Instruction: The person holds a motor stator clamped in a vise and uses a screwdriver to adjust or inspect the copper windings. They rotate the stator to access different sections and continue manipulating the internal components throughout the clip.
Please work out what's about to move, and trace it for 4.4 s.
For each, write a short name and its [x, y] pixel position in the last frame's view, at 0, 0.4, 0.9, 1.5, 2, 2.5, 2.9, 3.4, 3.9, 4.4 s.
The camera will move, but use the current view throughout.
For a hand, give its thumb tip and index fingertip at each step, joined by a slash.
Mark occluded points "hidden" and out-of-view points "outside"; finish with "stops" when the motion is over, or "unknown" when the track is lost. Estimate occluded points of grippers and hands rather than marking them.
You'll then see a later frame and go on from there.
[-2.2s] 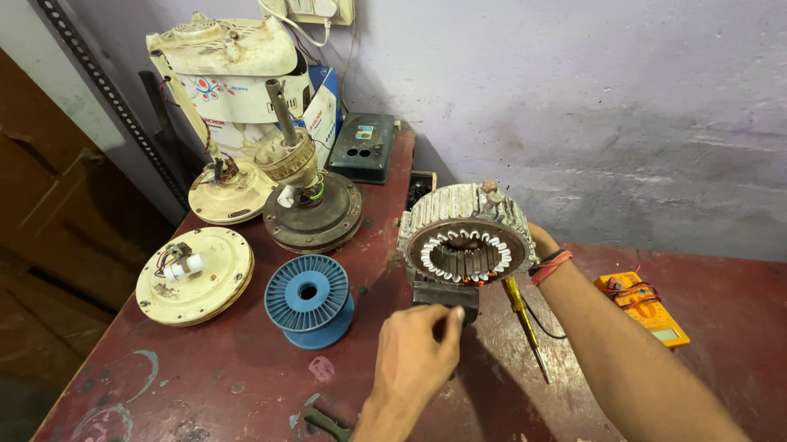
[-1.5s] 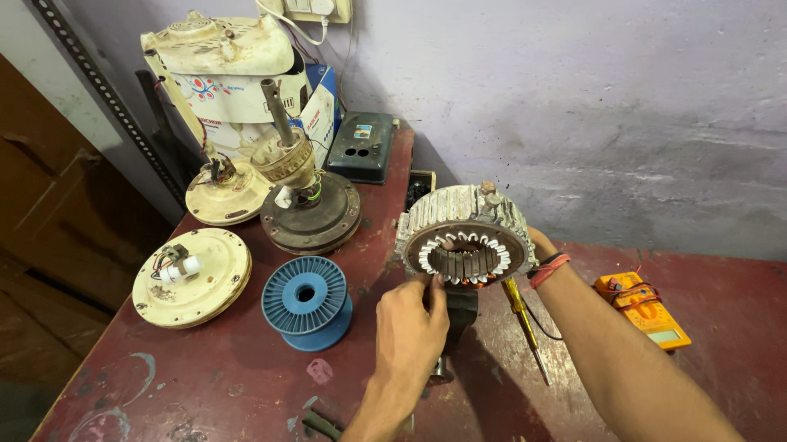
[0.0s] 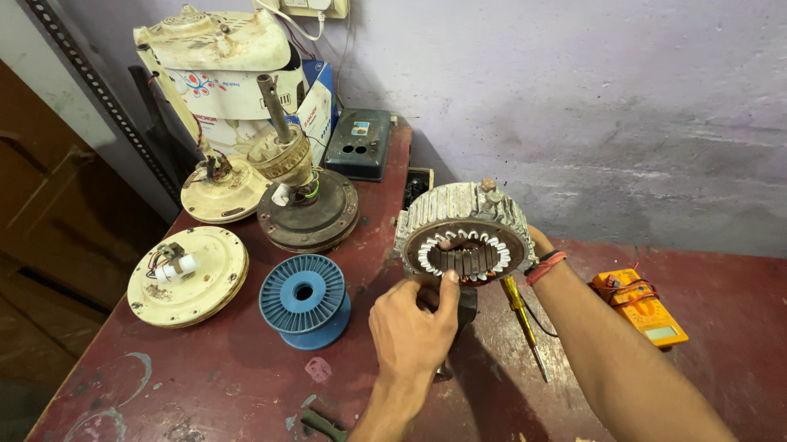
dark metal bench vise: [462, 308] [462, 308] [462, 308] [462, 308] [462, 308] [462, 308] [462, 308] [462, 308] [462, 308] [441, 307]
left hand: [449, 277]/[433, 292] [444, 271]/[434, 282] [434, 308]/[430, 307] [437, 278]/[431, 281] [443, 277]/[439, 290] [444, 297]/[443, 294] [449, 277]/[452, 279] [450, 299]/[450, 287] [369, 259]/[375, 245] [424, 221]/[441, 225]
right hand: [483, 206]/[465, 207] [484, 206]/[467, 207] [484, 205]/[468, 207] [484, 205]/[468, 208] [482, 204]/[467, 208] [486, 203]/[469, 206] [544, 297]/[540, 311] [464, 294]/[466, 291] [465, 297]/[473, 290] [403, 305]/[488, 286]

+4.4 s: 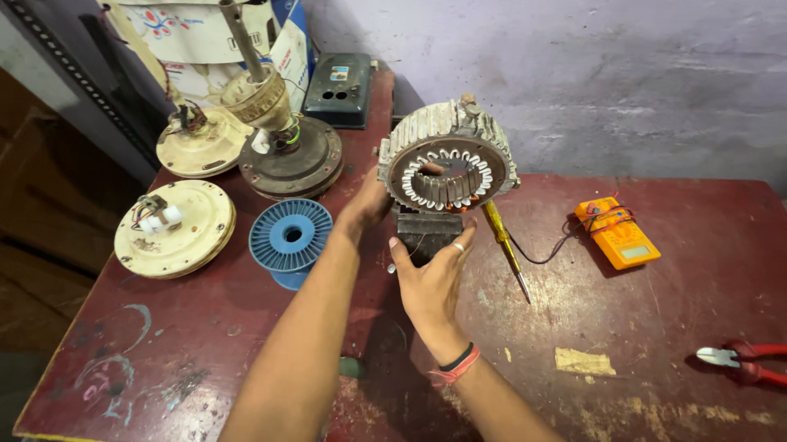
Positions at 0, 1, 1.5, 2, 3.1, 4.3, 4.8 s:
dark metal bench vise: [428, 236] [407, 230] stops
blue plastic wire spool: [291, 239] [291, 239] [302, 248] [487, 348] [493, 337] stops
left hand: [409, 163]/[427, 167] [388, 264]/[375, 224] [320, 294]/[305, 252] [481, 401]/[482, 350] [398, 160]/[410, 174] [433, 176]/[433, 180] [435, 175]/[441, 173]
right hand: [392, 243]/[474, 219] [495, 240]/[486, 197] [531, 272]/[534, 271] [497, 342]/[500, 325] [502, 230]/[495, 224] [471, 219]/[465, 204] [470, 217]/[463, 206]

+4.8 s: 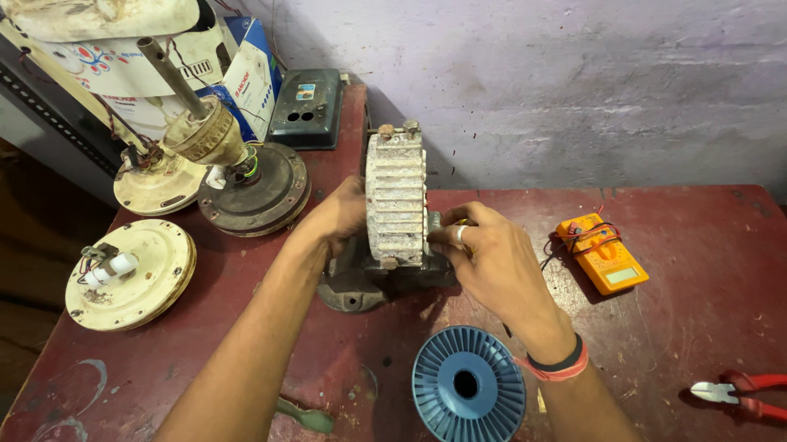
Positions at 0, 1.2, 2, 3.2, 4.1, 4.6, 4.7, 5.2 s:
left hand: [404, 199]/[412, 194] [388, 213]/[394, 206] [384, 221]/[384, 217] [418, 220]/[416, 212] [397, 229]/[400, 229] [382, 250]/[382, 239] [380, 247]/[381, 239] [369, 248]/[380, 231]
right hand: [440, 246]/[432, 234] [431, 242]/[426, 236] [442, 221]/[435, 216] [502, 208]/[488, 190] [459, 221]/[456, 218] [436, 243]/[432, 231] [435, 244]/[433, 232] [430, 250]/[430, 236]

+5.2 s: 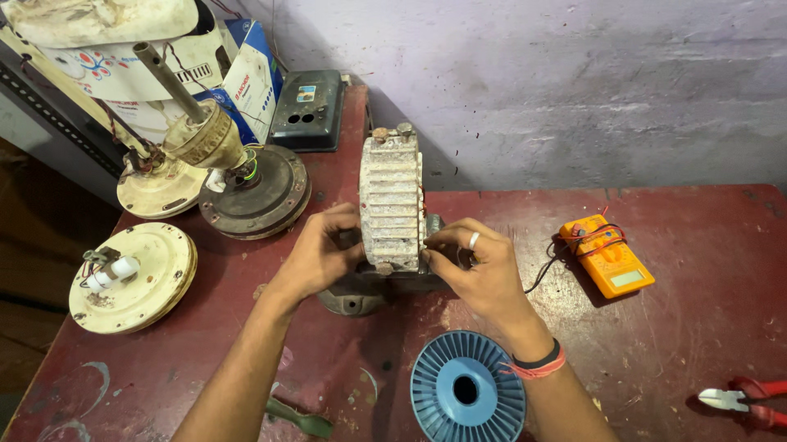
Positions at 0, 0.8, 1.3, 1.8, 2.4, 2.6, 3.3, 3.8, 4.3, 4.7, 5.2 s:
left hand: [368, 251]/[379, 234] [374, 225]/[379, 238] [380, 230]/[388, 221] [379, 235]/[385, 225] [373, 248]/[382, 234] [369, 250]/[378, 236] [366, 254]/[373, 243] [430, 304]/[355, 227] [398, 283]/[363, 204] [342, 264]/[362, 216] [334, 259]/[367, 235]
right hand: [429, 253]/[429, 239] [434, 250]/[429, 241] [445, 239]/[439, 227] [444, 238]/[431, 224] [435, 243]/[431, 229] [435, 247]/[430, 235] [426, 257]/[432, 243] [432, 257]/[443, 244] [405, 296]/[422, 276] [409, 278]/[428, 255] [407, 280]/[412, 266]

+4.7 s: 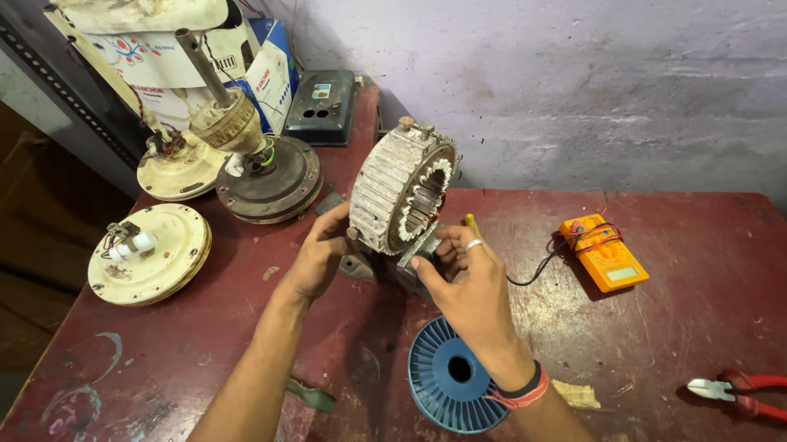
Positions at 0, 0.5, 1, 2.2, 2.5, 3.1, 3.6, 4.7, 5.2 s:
left hand: [351, 247]/[372, 204] [343, 243]/[376, 222] [340, 245]/[372, 223] [361, 235]/[378, 221] [361, 234]/[384, 214] [368, 235]/[392, 219] [384, 228]/[399, 204] [413, 203]/[413, 195] [388, 226]/[367, 200]
right hand: [415, 260]/[435, 240] [414, 261]/[419, 248] [414, 251]/[419, 237] [410, 254]/[413, 246] [412, 254]/[415, 246] [414, 253]/[419, 246] [419, 251]/[423, 246] [425, 252]/[426, 246] [467, 219]/[458, 207]

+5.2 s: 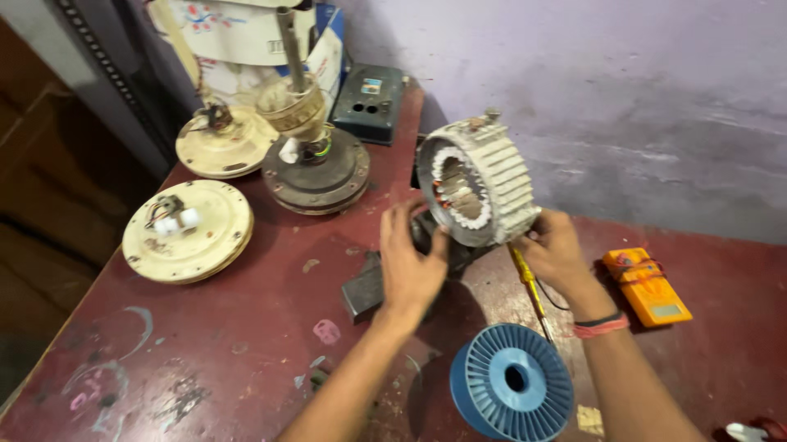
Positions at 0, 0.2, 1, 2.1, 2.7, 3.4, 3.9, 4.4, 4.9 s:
dark metal bench vise: [433, 260] [383, 279] stops
left hand: [443, 230]/[423, 201] [455, 240]/[461, 205] [440, 223]/[453, 213] [467, 230]/[463, 226] [460, 248]/[463, 235] [456, 243]/[466, 223] [462, 242]/[461, 229] [465, 256]/[463, 235] [478, 256]/[459, 230]
right hand: [511, 233]/[503, 220] [510, 230]/[504, 212] [513, 227]/[506, 210] [515, 228]/[508, 213] [526, 225]/[513, 215] [520, 227]/[511, 216] [514, 232]/[508, 214] [500, 227]/[502, 208] [508, 237]/[499, 208]

